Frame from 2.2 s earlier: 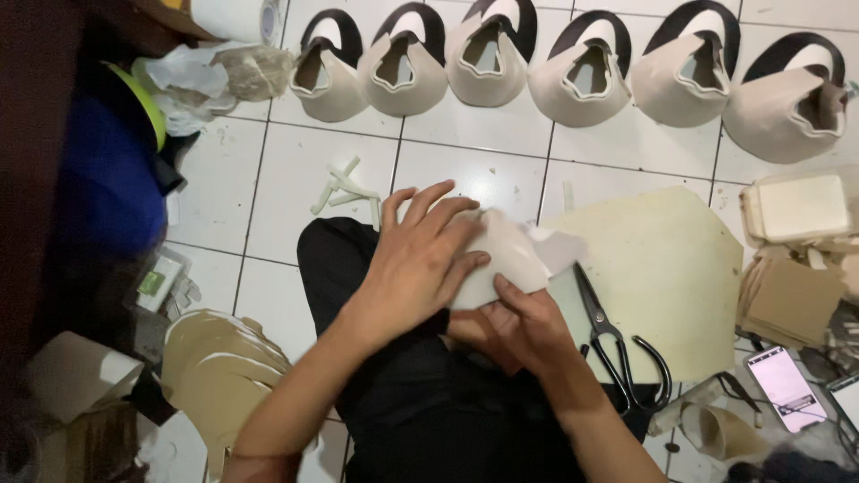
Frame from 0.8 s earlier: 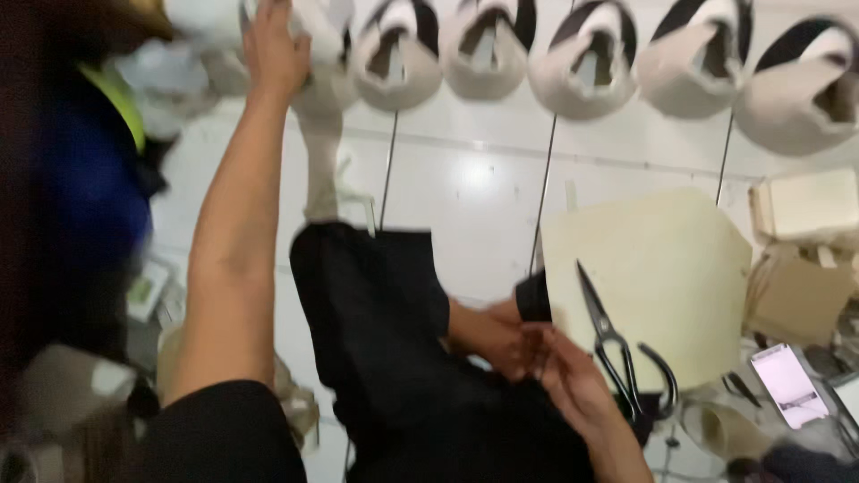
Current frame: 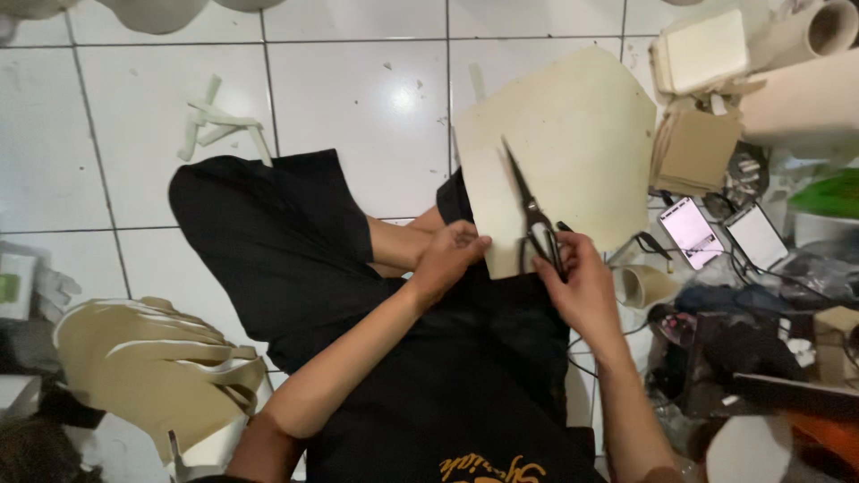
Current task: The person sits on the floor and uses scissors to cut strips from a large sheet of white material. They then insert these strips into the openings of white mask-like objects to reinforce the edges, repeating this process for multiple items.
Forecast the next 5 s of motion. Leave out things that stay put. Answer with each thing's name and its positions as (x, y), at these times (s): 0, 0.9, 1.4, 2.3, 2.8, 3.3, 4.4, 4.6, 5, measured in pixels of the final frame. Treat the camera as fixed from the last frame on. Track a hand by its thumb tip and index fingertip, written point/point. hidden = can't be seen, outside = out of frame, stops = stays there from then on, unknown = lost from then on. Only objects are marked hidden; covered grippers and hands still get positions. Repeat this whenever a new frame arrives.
black scissors: (536, 219) (517, 322) (515, 316) (514, 318) (512, 304) (509, 287) (503, 244) (504, 242) (503, 233)
white foam strip: hidden hidden hidden hidden hidden hidden (485, 233) (474, 213) (486, 223)
left hand: (489, 245)/(482, 244) (491, 266)/(488, 238) (490, 263)/(482, 234) (488, 249)/(480, 220) (488, 240)/(480, 210) (485, 225)/(474, 193) (483, 203)/(467, 173) (477, 186)/(461, 159) (478, 190)/(463, 160)
right hand: (537, 272)/(563, 247) (523, 355)/(512, 375) (519, 347)/(514, 377) (517, 354)/(525, 384) (511, 339)/(518, 370) (506, 308)/(515, 350) (504, 253)/(507, 319) (506, 251)/(502, 311) (510, 240)/(508, 308)

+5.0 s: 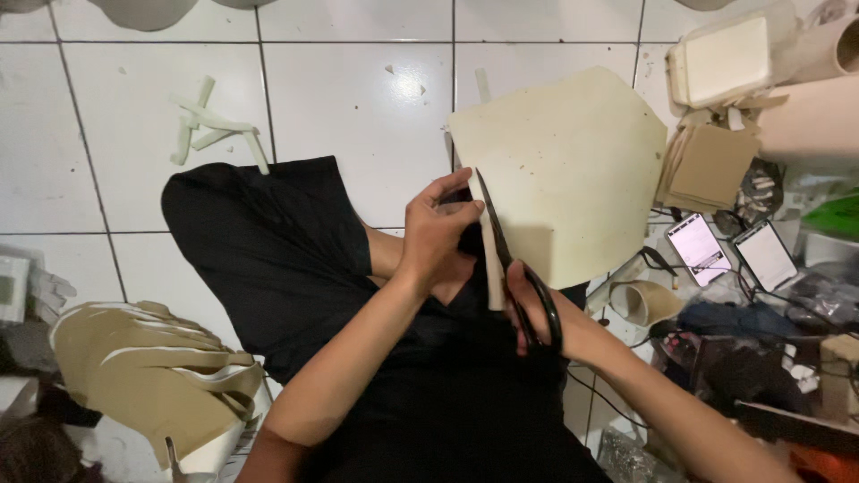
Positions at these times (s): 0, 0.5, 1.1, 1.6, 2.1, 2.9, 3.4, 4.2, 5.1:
black scissors: (507, 262) (503, 259) (498, 235) (494, 219) (489, 202) (474, 233) (443, 237) (557, 240) (546, 257)
white foam strip: (490, 248) (480, 241) (474, 218) (471, 206) (470, 205) (408, 184) (392, 216) (369, 266) (469, 318)
white shoe upper with tan lining: (164, 405) (164, 405) (164, 405) (164, 405) (164, 405) (164, 405) (164, 405) (164, 405) (189, 414)
left hand: (483, 214)/(469, 180) (480, 195)/(462, 159) (475, 176)/(460, 144) (471, 166)/(455, 133) (466, 154)/(451, 125) (416, 149)/(406, 134) (382, 172)/(379, 160) (345, 230)/(350, 219) (244, 409)/(200, 465)
right hand: (514, 270)/(509, 336) (495, 274)/(498, 327) (504, 243)/(492, 293) (497, 223)/(497, 281) (492, 205)/(490, 262) (460, 290)/(478, 265) (436, 293)/(455, 271) (544, 285)/(571, 256) (485, 244)/(482, 255)

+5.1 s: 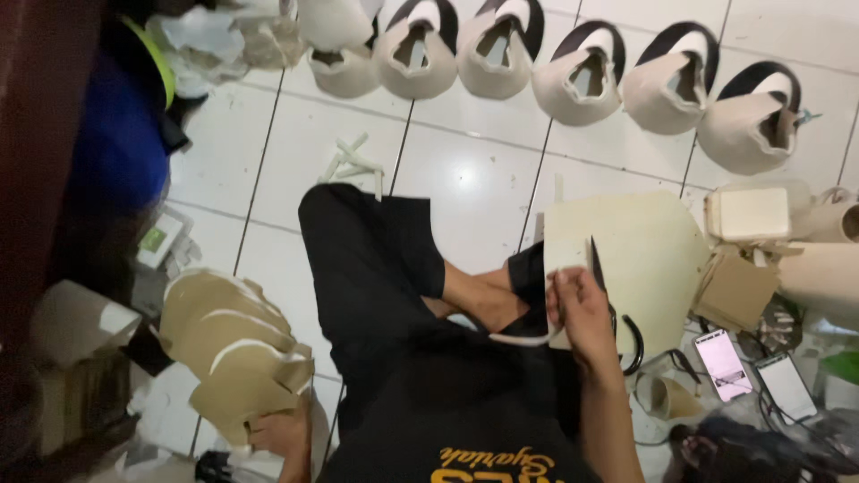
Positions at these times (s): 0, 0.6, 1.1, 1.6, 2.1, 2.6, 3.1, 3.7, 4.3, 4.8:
white foam strip: (534, 338) (528, 356) (530, 266) (506, 322) (526, 329) (509, 329) (506, 342) (504, 295) (497, 287) (491, 297)
white shoe upper with tan lining: (242, 389) (184, 420) (391, 269) (423, 268) (456, 324) (411, 311) (417, 323) (429, 280) (440, 257) (457, 288)
left hand: (296, 393)/(245, 432) (158, 445)/(156, 449) (358, 268)/(372, 236) (397, 238)/(394, 213) (470, 325)/(488, 282) (461, 327)/(472, 306) (459, 347)/(476, 335) (472, 309)/(493, 290) (472, 285)/(483, 280) (476, 309)/(489, 298)
right hand: (559, 283)/(553, 293) (522, 297)/(518, 308) (525, 294)/(508, 245) (468, 333)/(488, 285) (495, 336)/(505, 317) (512, 340)/(511, 322) (486, 366)/(496, 344) (485, 312)/(499, 299) (486, 311)/(492, 294) (484, 324)/(507, 316)

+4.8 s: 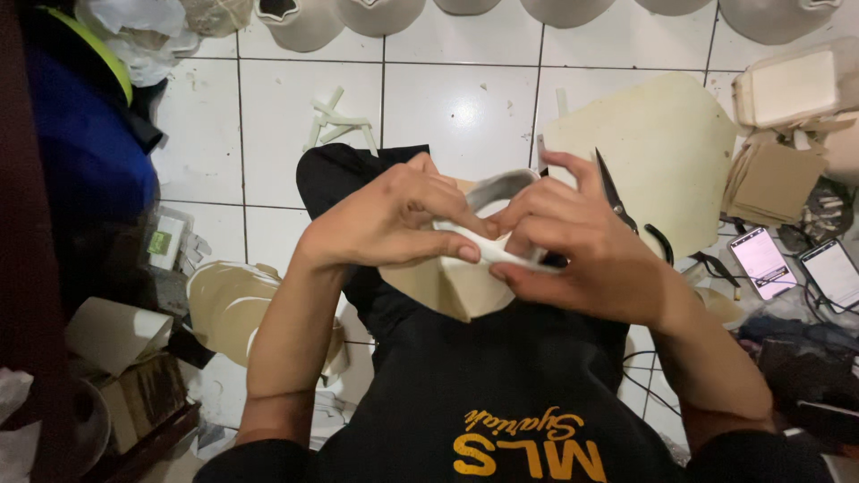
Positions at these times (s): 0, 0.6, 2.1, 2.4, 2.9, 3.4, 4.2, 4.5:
white foam strip: (494, 251) (498, 230) (503, 224) (507, 226) (511, 231) (513, 226) (514, 258) (509, 267)
white shoe upper with tan lining: (459, 244) (465, 218) (475, 223) (484, 211) (491, 231) (499, 230) (501, 234) (500, 258)
left hand: (479, 267)/(493, 252) (489, 252)/(491, 243) (494, 237)/(496, 230) (499, 240)/(507, 223) (503, 253)/(492, 250) (505, 236)/(499, 235) (508, 274)/(511, 271) (516, 290)/(515, 275)
right hand: (492, 281)/(516, 269) (495, 256)/(509, 233) (515, 242)/(528, 242) (507, 254)/(522, 238) (507, 263)/(527, 241) (510, 248)/(531, 243) (519, 295)/(526, 285) (516, 300)/(539, 291)

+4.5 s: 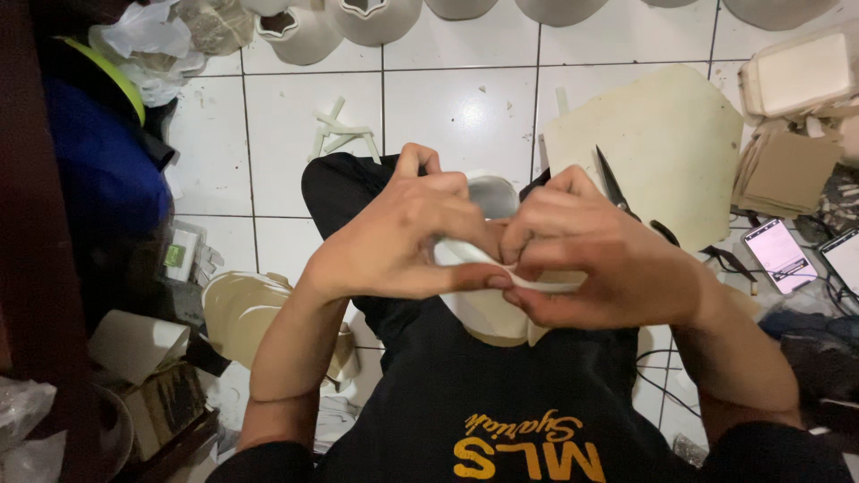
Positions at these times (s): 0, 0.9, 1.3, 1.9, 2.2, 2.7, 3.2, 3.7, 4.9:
black scissors: (617, 197) (617, 197) (617, 197) (617, 197) (630, 213) (651, 245) (547, 247) (546, 248) (665, 249)
white foam strip: (499, 271) (519, 263) (517, 251) (507, 210) (489, 195) (478, 179) (491, 185) (490, 190) (451, 236)
white shoe upper with tan lining: (490, 262) (496, 248) (497, 242) (503, 206) (482, 208) (474, 206) (487, 214) (491, 230) (476, 257)
left hand: (506, 293)/(505, 279) (498, 277)/(506, 271) (496, 271)/(501, 265) (470, 229)/(473, 218) (449, 211)/(453, 207) (442, 198)/(445, 194) (460, 204)/(462, 199) (471, 209)/(468, 208) (479, 299)/(461, 214)
right hand: (509, 303)/(530, 294) (511, 301)/(507, 277) (511, 285)/(511, 261) (637, 220)/(651, 228) (617, 273)/(656, 256) (601, 282)/(622, 271) (532, 284)/(554, 259) (524, 292)/(552, 283) (478, 252)/(471, 223)

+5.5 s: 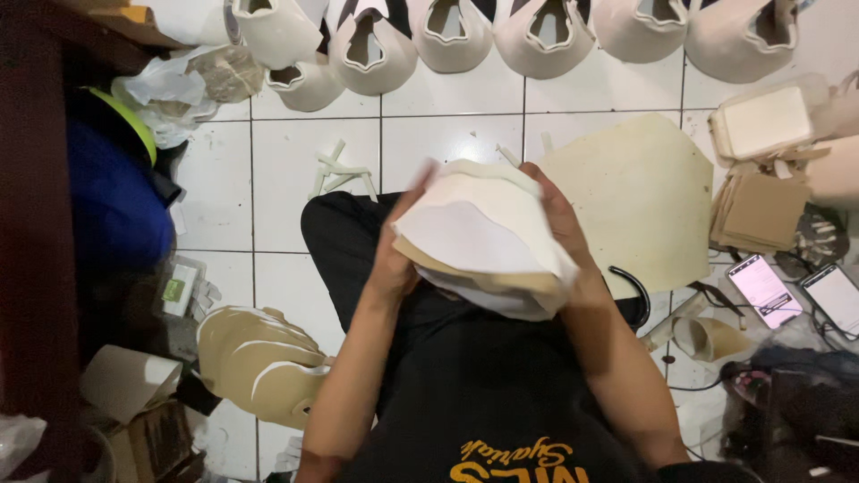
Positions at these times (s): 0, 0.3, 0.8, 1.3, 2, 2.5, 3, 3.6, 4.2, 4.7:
white foam strip: (483, 170) (461, 144) (461, 167) hidden hidden hidden hidden hidden hidden hidden
white shoe upper with tan lining: (483, 241) (457, 202) (466, 234) (465, 264) (502, 191) (494, 203) (482, 189) (486, 185) (491, 190) (406, 24)
left hand: (425, 240)/(419, 171) (398, 196)/(411, 154) (443, 219)/(435, 179) (412, 211)/(444, 196) (422, 240)/(444, 220) (420, 193)/(436, 186) (437, 182)/(453, 173) (437, 191)/(453, 176) (442, 196)/(421, 169) (401, 3)/(391, 17)
right hand: (548, 193)/(533, 200) (510, 268)/(512, 168) (490, 228)/(490, 239) (521, 190)/(506, 245) (613, 178)/(559, 164) (589, 220)/(537, 204) (553, 194)/(519, 174) (578, 205)/(539, 185) (522, 197)/(488, 185) (550, 183)/(521, 184)

